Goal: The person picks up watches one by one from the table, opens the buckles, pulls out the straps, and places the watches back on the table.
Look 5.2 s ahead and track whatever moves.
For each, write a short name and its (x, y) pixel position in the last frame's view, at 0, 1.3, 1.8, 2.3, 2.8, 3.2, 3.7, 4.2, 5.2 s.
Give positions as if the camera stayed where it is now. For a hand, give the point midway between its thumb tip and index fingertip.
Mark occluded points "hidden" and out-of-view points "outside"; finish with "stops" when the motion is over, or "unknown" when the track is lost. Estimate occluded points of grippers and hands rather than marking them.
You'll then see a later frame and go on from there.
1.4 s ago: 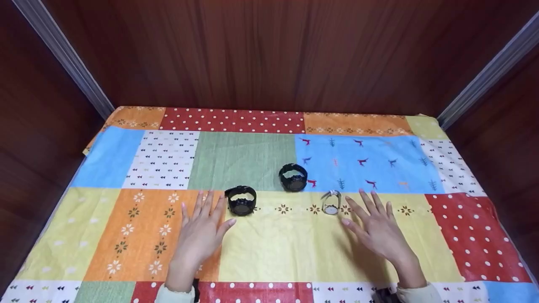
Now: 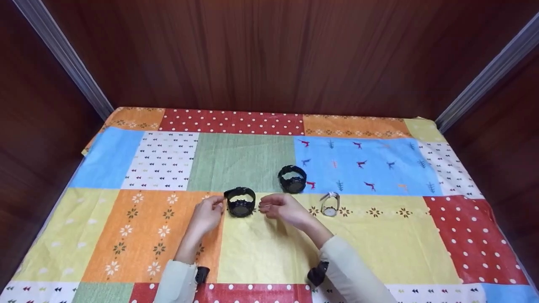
black sports watch: (241, 202) (257, 194) (285, 188) (290, 185) (293, 182) (295, 180) (294, 183) (295, 187) (293, 194)
left hand: (227, 198) (247, 190) (271, 183) (277, 178) (280, 176) (282, 174) (282, 177) (282, 177) (286, 186)
right hand: (268, 203) (283, 194) (310, 187) (318, 183) (320, 178) (320, 174) (317, 180) (316, 180) (313, 187)

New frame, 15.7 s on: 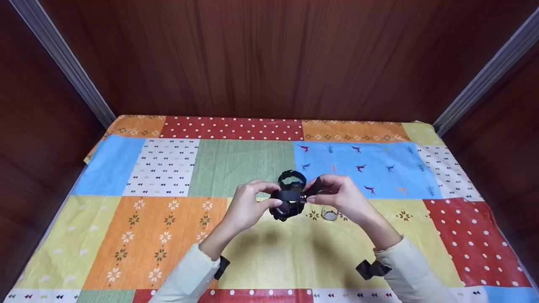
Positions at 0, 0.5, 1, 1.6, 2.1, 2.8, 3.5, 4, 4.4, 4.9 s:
left hand: (286, 192) (284, 193) (284, 193) (284, 192) (294, 188) (301, 193) (301, 196) stops

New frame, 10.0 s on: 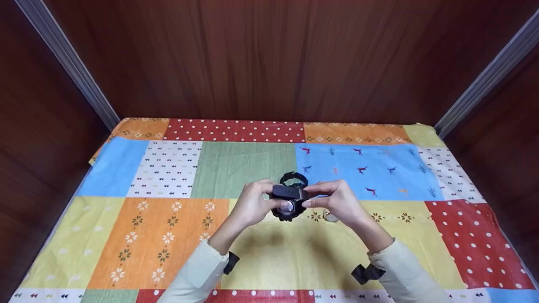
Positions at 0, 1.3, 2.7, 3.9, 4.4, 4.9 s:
left hand: (293, 198) (290, 193) (288, 192) stops
right hand: (305, 196) (308, 193) (316, 193) stops

